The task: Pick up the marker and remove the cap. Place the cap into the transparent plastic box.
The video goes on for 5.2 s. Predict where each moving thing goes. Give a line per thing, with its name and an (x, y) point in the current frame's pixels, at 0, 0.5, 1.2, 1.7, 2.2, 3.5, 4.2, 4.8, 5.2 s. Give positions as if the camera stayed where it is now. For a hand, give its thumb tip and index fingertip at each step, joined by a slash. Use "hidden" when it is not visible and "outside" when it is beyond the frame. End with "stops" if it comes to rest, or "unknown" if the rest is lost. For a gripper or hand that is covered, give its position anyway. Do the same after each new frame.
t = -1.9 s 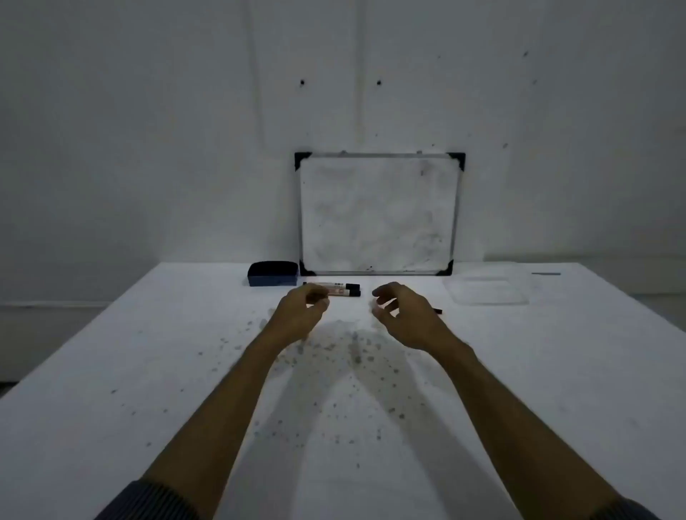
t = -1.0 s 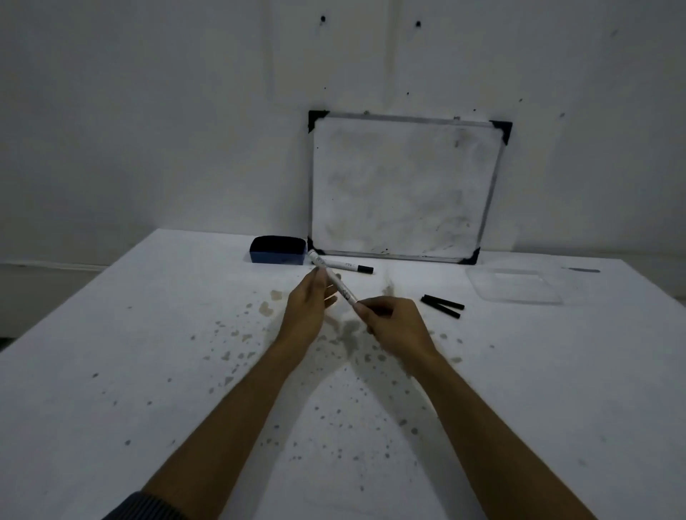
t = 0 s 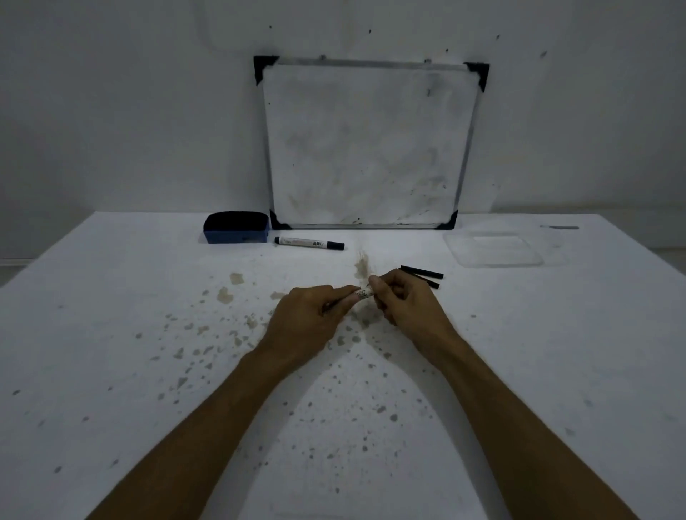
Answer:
white marker with reddish label: (352, 297) (362, 305) (360, 304) (354, 315) (333, 285) (363, 275) (379, 274) (372, 286) (364, 297)
white marker end plug: (369, 289) hidden hidden hidden (371, 282) (362, 314) stops
black ink cartridge: hidden hidden hidden hidden hidden hidden (327, 308) (319, 282) (331, 293)
left hand: (356, 292)/(359, 281) (361, 300)/(362, 292) (363, 306)/(367, 298) (354, 306)/(357, 327) (335, 282)/(336, 307) (317, 280)/(347, 282) (341, 285)/(352, 299) (317, 277)/(328, 274) (318, 273)/(327, 276)
right hand: (373, 277)/(372, 294) (376, 269)/(376, 314) (385, 270)/(382, 311) (368, 283)/(375, 322) (372, 274)/(377, 288) (363, 271)/(358, 275) (392, 260)/(376, 279) (375, 283)/(377, 283) (371, 290)/(376, 292)

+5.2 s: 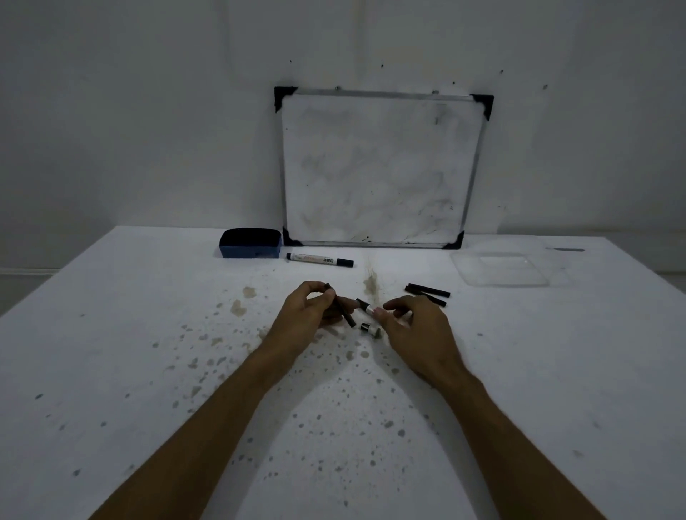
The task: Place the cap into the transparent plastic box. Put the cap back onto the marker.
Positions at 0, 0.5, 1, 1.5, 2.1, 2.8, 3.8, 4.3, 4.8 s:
white marker with reddish label: (373, 313) (410, 331) (410, 331) (410, 331) (412, 337) (349, 294) (331, 316) (344, 302) (343, 297)
white marker end plug: (371, 330) (371, 330) (371, 330) (371, 330) (371, 330) (371, 330) (371, 330) (371, 330) (389, 285)
black ink cartridge: (341, 308) (482, 256) (521, 261) (506, 271) stops
black ink cartridge: (431, 299) (431, 299) (431, 299) (431, 299) (425, 296) (381, 270) (376, 284) hidden hidden
left hand: (329, 288)/(337, 291) (465, 241)/(464, 243) (516, 249)/(507, 252) (498, 265)/(497, 267) (413, 344)/(418, 326) (355, 284)/(358, 289) (347, 293)/(361, 287) (347, 288)/(359, 282) (344, 290)/(357, 293)
right hand: (379, 306)/(384, 308) (506, 313)/(521, 304) (516, 309)/(537, 291) (517, 317)/(522, 307) (435, 299)/(441, 296) (402, 263)/(393, 264) (391, 272)/(383, 264) (376, 285)/(372, 283) (398, 283)/(388, 275)

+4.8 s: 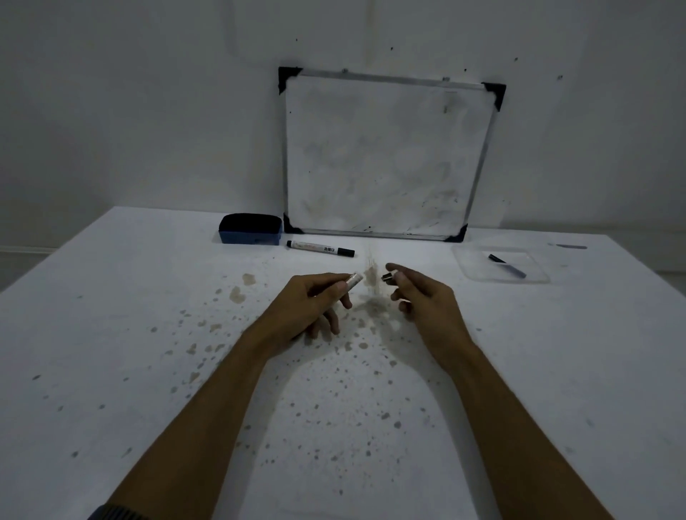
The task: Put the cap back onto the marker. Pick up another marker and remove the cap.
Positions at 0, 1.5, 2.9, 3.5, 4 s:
white marker with reddish label: (344, 288) (349, 302) (475, 278) (476, 286) (476, 286)
white marker with black print: (320, 248) (320, 248) (320, 248) (320, 248) (333, 256)
white marker end plug: (390, 278) (367, 288) (466, 259) stops
left hand: (345, 282)/(358, 285) (351, 288)/(360, 307) (407, 294)/(394, 282) (321, 258)/(327, 250) (329, 255)/(328, 253)
right hand: (399, 276)/(390, 268) (378, 284)/(368, 276) (475, 288)/(484, 295) (371, 302)/(380, 291) (376, 293)/(386, 286)

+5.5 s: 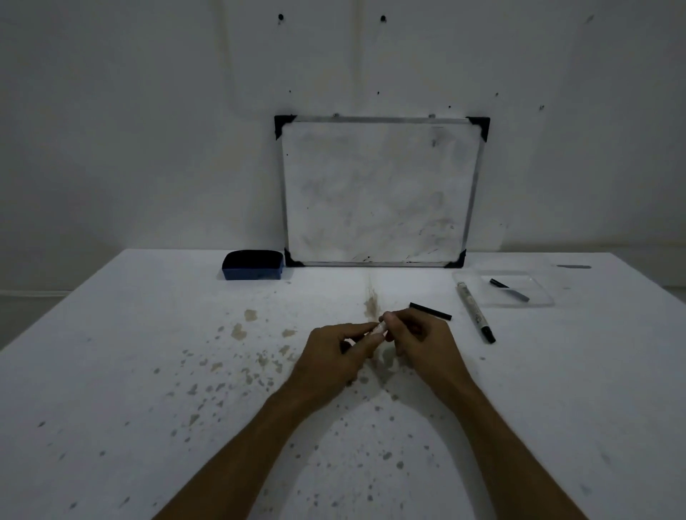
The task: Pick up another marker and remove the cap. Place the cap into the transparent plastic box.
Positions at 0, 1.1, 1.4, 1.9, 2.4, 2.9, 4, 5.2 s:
white marker with black print: (364, 336) (347, 359) (390, 361) (360, 355) (385, 385) (396, 359) (393, 313) (418, 323)
black marker end cap: hidden (375, 312) (382, 308) (373, 318) (364, 328) (355, 337) hidden hidden
left hand: (378, 330)/(383, 318) (360, 326)/(369, 333) (352, 317)/(359, 322) (360, 325)/(357, 364) (353, 324)/(356, 371) (351, 324)/(349, 347) (351, 316)/(362, 324) (351, 337)/(367, 344)
right hand: (390, 314)/(382, 324) (371, 319)/(371, 335) (385, 316)/(367, 334) (363, 344)/(357, 366) (360, 344)/(351, 380) (374, 327)/(366, 338) (383, 317)/(374, 317) (416, 315)/(400, 323)

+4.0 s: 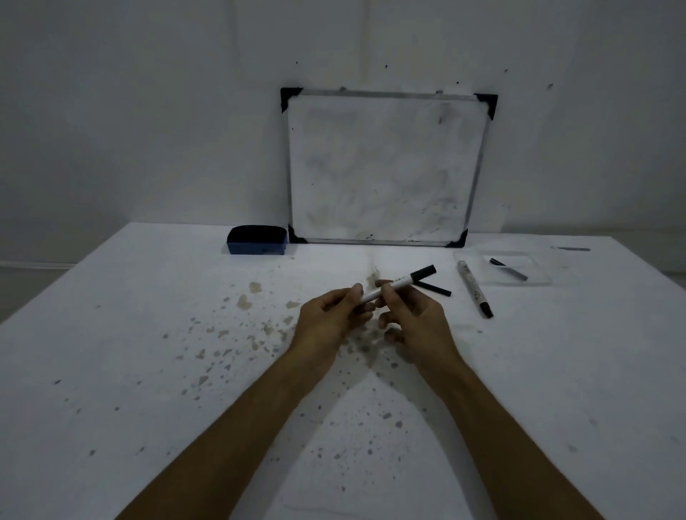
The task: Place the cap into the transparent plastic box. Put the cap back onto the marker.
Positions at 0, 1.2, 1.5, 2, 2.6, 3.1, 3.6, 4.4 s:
white marker with black print: (396, 284) (420, 295) (394, 310) (401, 334) (401, 334) (401, 334) (401, 334) (382, 256)
black ink cartridge: hidden (357, 311) (344, 298) (395, 295) (515, 241) (514, 268) stops
black ink cartridge: (433, 288) (433, 288) (433, 288) (433, 288) (433, 288) (433, 288) (433, 288) (432, 259)
left hand: (354, 287)/(365, 296) (355, 307)/(369, 315) (345, 300)/(350, 286) (396, 294)/(400, 293) (519, 239)/(519, 237) (524, 254)/(527, 254) (430, 286)/(438, 284) (377, 264)/(382, 249)
right hand: (386, 288)/(377, 288) (417, 288)/(402, 296) (393, 310)/(396, 305) (456, 293)/(464, 292) (523, 299)/(551, 295) (525, 296)/(552, 290) (480, 297)/(476, 290) (438, 271)/(430, 269)

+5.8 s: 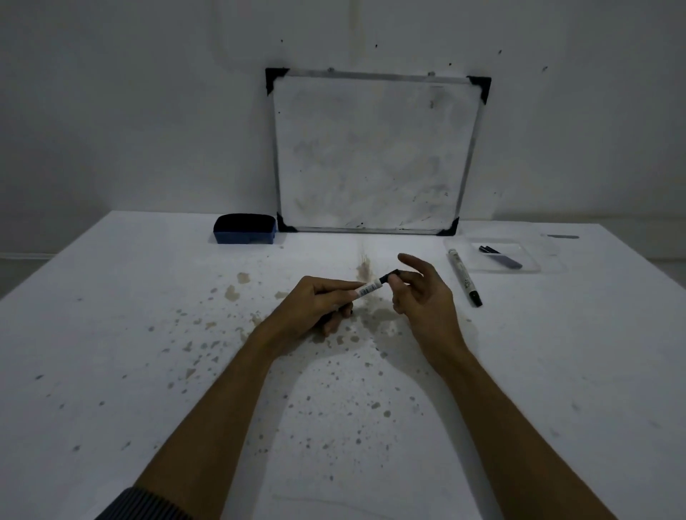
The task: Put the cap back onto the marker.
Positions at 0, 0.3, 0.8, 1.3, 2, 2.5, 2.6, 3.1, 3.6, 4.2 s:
white marker with black print: (352, 297) (337, 289) (333, 285) (350, 292) (353, 292) (353, 290) (363, 276) (398, 270) (456, 260) (454, 271)
black marker end cap: (347, 313) (347, 313) (364, 293) (388, 277) (382, 280) (378, 279) (385, 258) (389, 237) (443, 235) (447, 253)
left hand: (352, 291)/(364, 284) (342, 280)/(355, 277) (339, 274)/(350, 265) (351, 287)/(363, 276) (349, 287)/(362, 279) (350, 284)/(362, 280) (360, 275)/(372, 277) (397, 260)/(405, 267) (392, 292)/(387, 283) (391, 290)/(387, 280)
right hand: (394, 276)/(396, 259) (381, 282)/(375, 268) (365, 297)/(369, 289) (398, 273)/(390, 270) (390, 279)/(384, 271) (387, 278)/(381, 268) (394, 263)/(395, 247) (400, 287)/(406, 280) (463, 272)/(471, 270) (460, 282)/(464, 275)

